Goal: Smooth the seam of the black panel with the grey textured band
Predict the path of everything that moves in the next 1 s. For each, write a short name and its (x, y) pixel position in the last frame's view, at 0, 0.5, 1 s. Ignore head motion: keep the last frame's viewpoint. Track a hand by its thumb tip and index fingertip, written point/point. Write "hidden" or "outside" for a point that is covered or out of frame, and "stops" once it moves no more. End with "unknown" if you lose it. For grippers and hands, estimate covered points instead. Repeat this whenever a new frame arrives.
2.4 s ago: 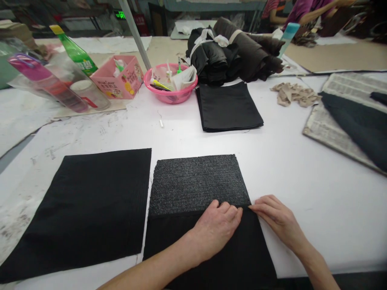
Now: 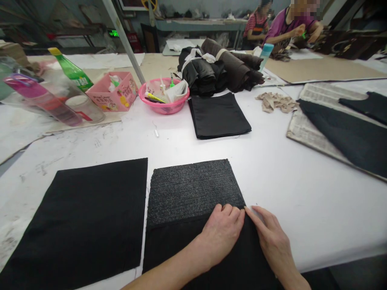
left hand: (239, 224)/(243, 212) (237, 224)/(241, 212) (196, 234)/(202, 219)

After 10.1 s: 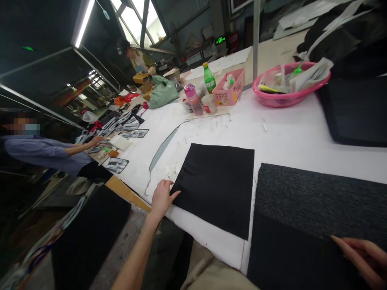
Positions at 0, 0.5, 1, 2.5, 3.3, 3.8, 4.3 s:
left hand: (179, 190)/(175, 185) (213, 229)/(214, 219) (213, 227)/(213, 221) (264, 271)/(260, 263) outside/(269, 280) (275, 281)/(268, 267) (291, 277)/(288, 267)

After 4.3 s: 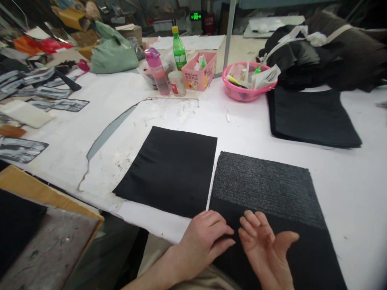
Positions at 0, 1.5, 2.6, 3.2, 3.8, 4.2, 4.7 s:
left hand: (235, 244)/(233, 236) (241, 242)/(237, 236) (230, 232)/(233, 231) (222, 227)/(224, 227) (225, 220)/(227, 223) (224, 217)/(229, 221) (230, 229)/(225, 233)
right hand: (297, 236)/(264, 226) (267, 223)/(253, 232) (248, 223)/(247, 237) (229, 245)/(231, 249) (246, 229)/(245, 236) (249, 221)/(244, 224) (248, 220)/(250, 225)

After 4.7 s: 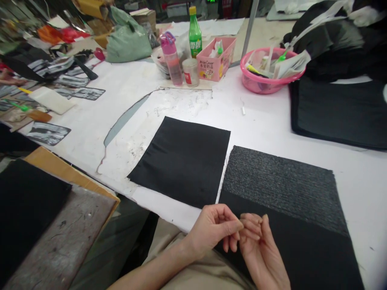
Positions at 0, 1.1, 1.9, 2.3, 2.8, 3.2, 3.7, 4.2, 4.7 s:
left hand: (244, 224)/(238, 227) (239, 215)/(251, 227) (239, 218)/(251, 232) (240, 219)/(252, 235) (241, 220)/(252, 234) (240, 218)/(253, 230) (247, 229)/(238, 232) (251, 233)/(253, 234) (256, 242)/(259, 235)
right hand: (262, 217)/(263, 222) (253, 232)/(254, 225) (254, 232)/(251, 225) (250, 232)/(249, 226) (250, 229)/(249, 227) (255, 227)/(250, 223) (258, 238)/(261, 235) (290, 251)/(269, 267) (266, 237)/(256, 254)

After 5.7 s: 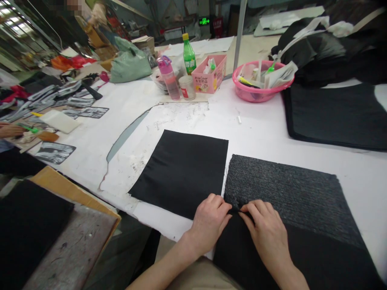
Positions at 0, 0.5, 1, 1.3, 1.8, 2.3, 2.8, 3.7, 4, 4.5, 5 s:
left hand: (230, 215)/(233, 210) (230, 216)/(232, 208) (230, 215)/(232, 210) (230, 215)/(232, 210) (240, 225)/(244, 225) (242, 240)/(244, 243) (240, 239)/(238, 244) (244, 262)/(243, 259) (245, 268)/(238, 260) (247, 273)/(237, 256) (246, 261)/(242, 261)
right hand: (243, 210)/(244, 213) (248, 215)/(245, 214) (245, 215)/(246, 219) (245, 215)/(249, 220) (248, 227)/(256, 236) (246, 235)/(253, 244) (245, 240)/(252, 246) (245, 246)/(248, 251) (243, 249)/(248, 253) (245, 253)/(251, 255) (247, 251)/(250, 252)

